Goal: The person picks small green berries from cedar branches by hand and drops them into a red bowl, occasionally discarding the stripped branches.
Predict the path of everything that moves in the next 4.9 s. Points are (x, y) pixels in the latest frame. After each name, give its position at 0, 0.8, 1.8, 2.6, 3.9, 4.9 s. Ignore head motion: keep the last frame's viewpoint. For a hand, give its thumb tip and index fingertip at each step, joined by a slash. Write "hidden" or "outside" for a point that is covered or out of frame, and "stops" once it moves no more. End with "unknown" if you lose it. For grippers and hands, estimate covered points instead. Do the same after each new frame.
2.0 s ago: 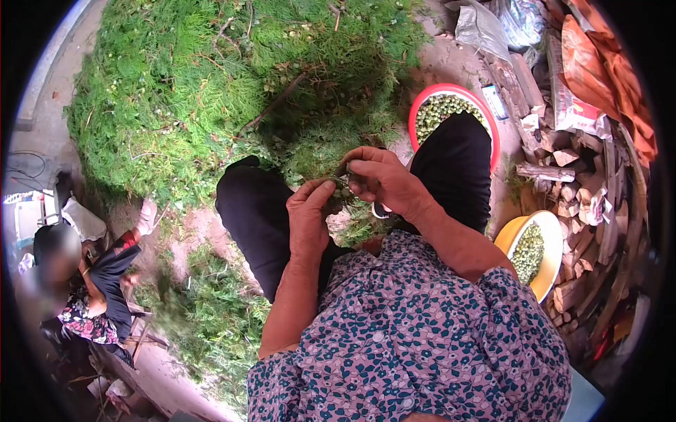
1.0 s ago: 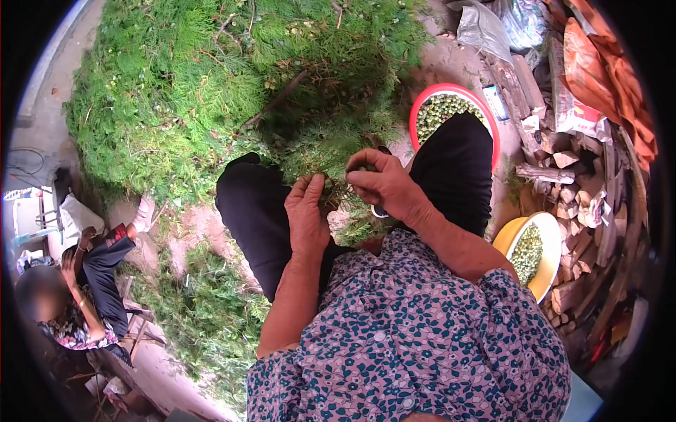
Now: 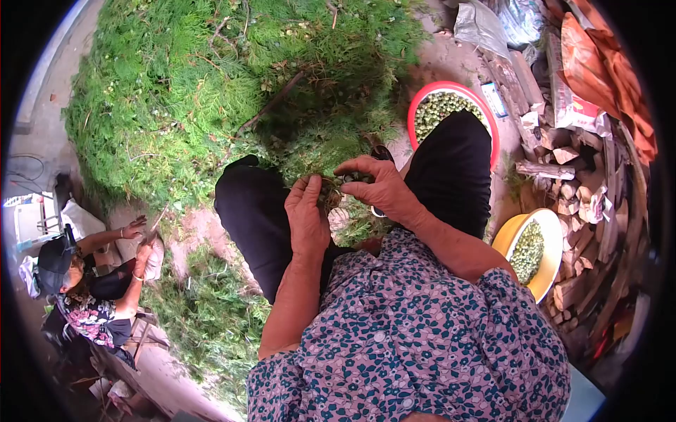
small cedar sprig: (327, 181) (344, 173) (333, 157) (323, 161) (270, 153) (167, 130)
left hand: (314, 176)/(319, 175) (335, 181)/(340, 178) (309, 167)/(321, 162) (318, 176)/(325, 172) (264, 166)/(264, 155) (150, 132)/(158, 121)
right hand: (346, 189)/(340, 174) (402, 141)/(391, 137) (439, 129)/(437, 119) (344, 178)/(344, 161) (341, 133)/(338, 131) (329, 201)/(328, 192)

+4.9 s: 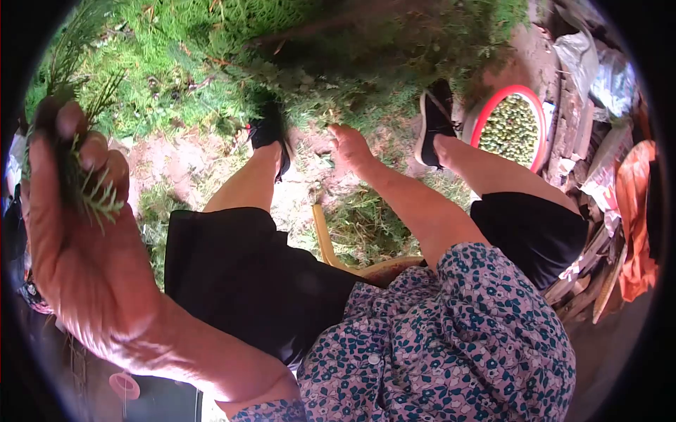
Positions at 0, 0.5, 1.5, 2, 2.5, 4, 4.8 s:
small cedar sprig: (74, 127) (59, 145) (42, 143) (50, 131) (104, 28) hidden hidden
left hand: (37, 166)/(54, 109) (32, 196)/(37, 143) (25, 206)/(22, 166) unknown
right hand: (329, 141)/(330, 129) (325, 164)/(318, 159) (315, 180)/(313, 179) (375, 134)/(376, 134) (396, 151)/(402, 150) unknown

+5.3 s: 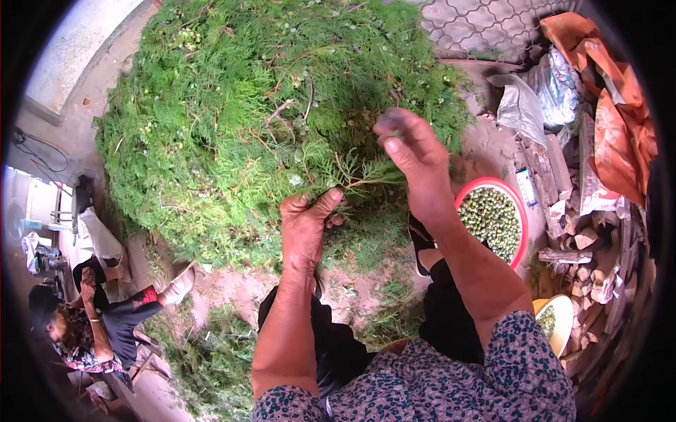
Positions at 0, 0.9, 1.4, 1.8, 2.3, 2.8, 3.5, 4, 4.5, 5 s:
small cedar sprig: (340, 179) (347, 200) (348, 191) (347, 192) (350, 197) (345, 203) (347, 205) (349, 213) (346, 200) (340, 200)
left hand: (339, 193)/(331, 188) (353, 212)/(352, 205) (346, 194)/(348, 188) (339, 198)/(341, 193) (347, 200)/(349, 197) (348, 197)/(348, 199) (342, 198)/(343, 195) (351, 203)/(353, 199) (335, 191)/(335, 181) (330, 186)/(331, 177)
right hand: (392, 137)/(389, 116) (357, 173)/(344, 167) (351, 181)/(347, 175) (365, 159)/(350, 156) (356, 168)/(342, 175) (358, 173)/(351, 176) (377, 169)/(371, 162) (350, 195)/(345, 180) (377, 160)/(364, 151) (349, 196)/(349, 180)

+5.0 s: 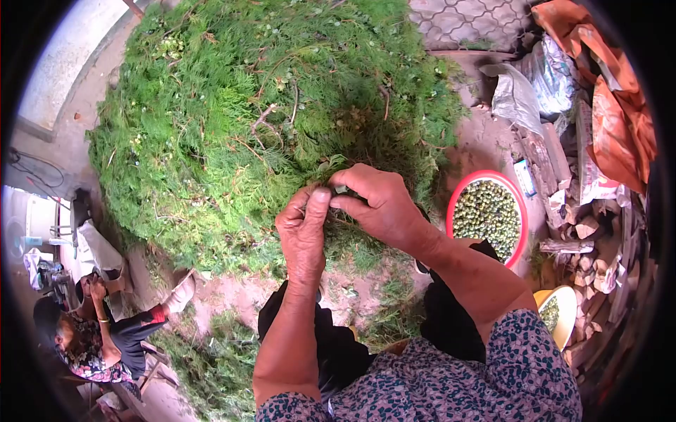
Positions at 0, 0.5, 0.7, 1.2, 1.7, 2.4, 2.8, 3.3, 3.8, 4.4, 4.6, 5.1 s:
small cedar sprig: (330, 206) (323, 208) (329, 204) (351, 216) (337, 212) (220, 324) hidden hidden hidden hidden hidden hidden
large cedar branch with berries: hidden hidden hidden hidden hidden hidden hidden (277, 258) (288, 222) (299, 243) (308, 269) (338, 304)
left hand: (318, 192)/(319, 182) (313, 192)/(316, 187) (324, 198)/(325, 192) (348, 209)/(346, 202) (305, 200)/(307, 197) (206, 348)/(207, 340) (258, 420)/(258, 418) (216, 317)/(206, 307) (288, 233)/(285, 232) (308, 246)/(308, 247) (284, 251)/(287, 255) (252, 297)/(259, 282)
right hand: (339, 202)/(338, 185) (368, 161)/(361, 161) (370, 158)/(361, 157) (358, 178)/(353, 183) (472, 168)/(467, 159) (540, 210)/(536, 202) (539, 190)/(539, 181) (455, 204)/(448, 194) (443, 213)/(435, 203) (416, 234)/(410, 222) (385, 266)/(376, 239) (362, 310)/(354, 293)

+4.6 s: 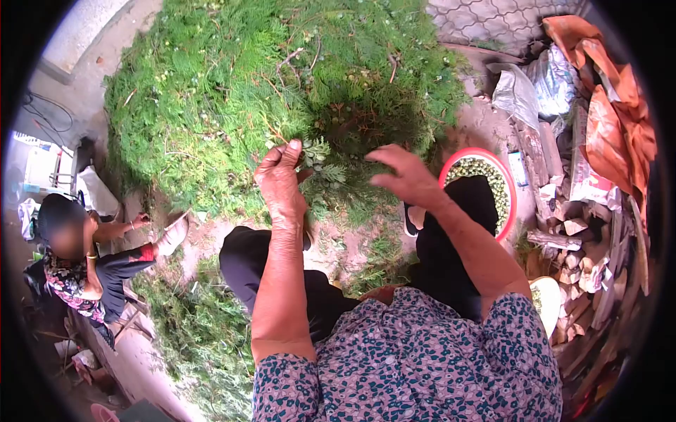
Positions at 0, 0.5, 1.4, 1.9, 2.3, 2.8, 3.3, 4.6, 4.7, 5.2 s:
large cedar branch with berries: (312, 160) (339, 158) (372, 239) (358, 256) (356, 247) (351, 244) (339, 253) (350, 259) stops
short cedar twig: hidden hidden hidden hidden hidden hidden (302, 239) (286, 231) stops
left hand: (295, 141)/(295, 147) (288, 82)/(290, 91) (262, 334)/(247, 328) (325, 292)/(314, 282) (317, 279)/(311, 271) (316, 276)/(314, 268) (281, 243)/(284, 235) (288, 245)/(278, 260) (290, 245)/(281, 254) (295, 241)/(290, 244)
right hand: (378, 177)/(373, 153) (356, 189)/(350, 170) (407, 243)/(406, 215) (383, 263)/(377, 256) (384, 294)/(383, 279) (316, 267)/(317, 261) (329, 254)/(324, 250) (309, 207)/(301, 206) (307, 218)/(296, 216) (310, 216)/(296, 213)

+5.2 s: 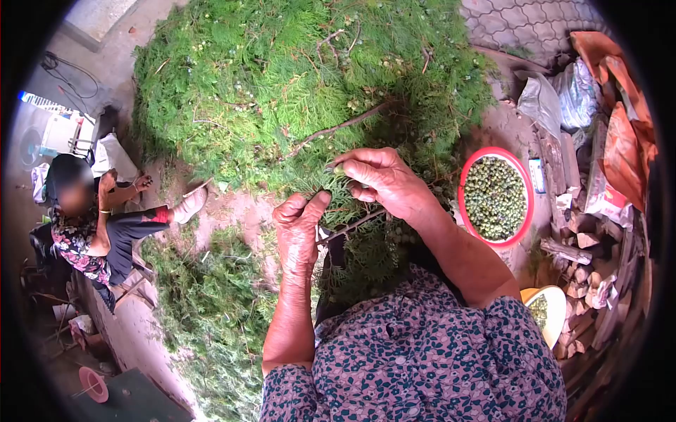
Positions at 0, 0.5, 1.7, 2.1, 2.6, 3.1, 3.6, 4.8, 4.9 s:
short cedar twig: (324, 184) (331, 189) (266, 248) hidden hidden hidden hidden hidden hidden
small cedar tuft: hidden hidden hidden hidden (329, 287) (347, 272) (305, 264) hidden hidden
fan-shaped cedar sprig: hidden hidden hidden hidden hidden hidden (359, 265) (350, 232) (347, 229)
left hand: (327, 195)/(323, 197) (333, 199)/(314, 225) (288, 244)/(285, 234) (329, 274)/(341, 268) (334, 288)/(333, 279) (348, 268)/(346, 256) (312, 267)/(307, 256) (333, 235)/(329, 237) (333, 234)/(333, 230)
right hand: (347, 169)/(333, 166) (350, 164)/(344, 156) (524, 181)/(524, 172) (509, 175)/(509, 164) (428, 197)/(419, 187) (359, 287)/(364, 274) (478, 209)/(477, 198) (386, 224)/(378, 217) (370, 231)/(368, 219)

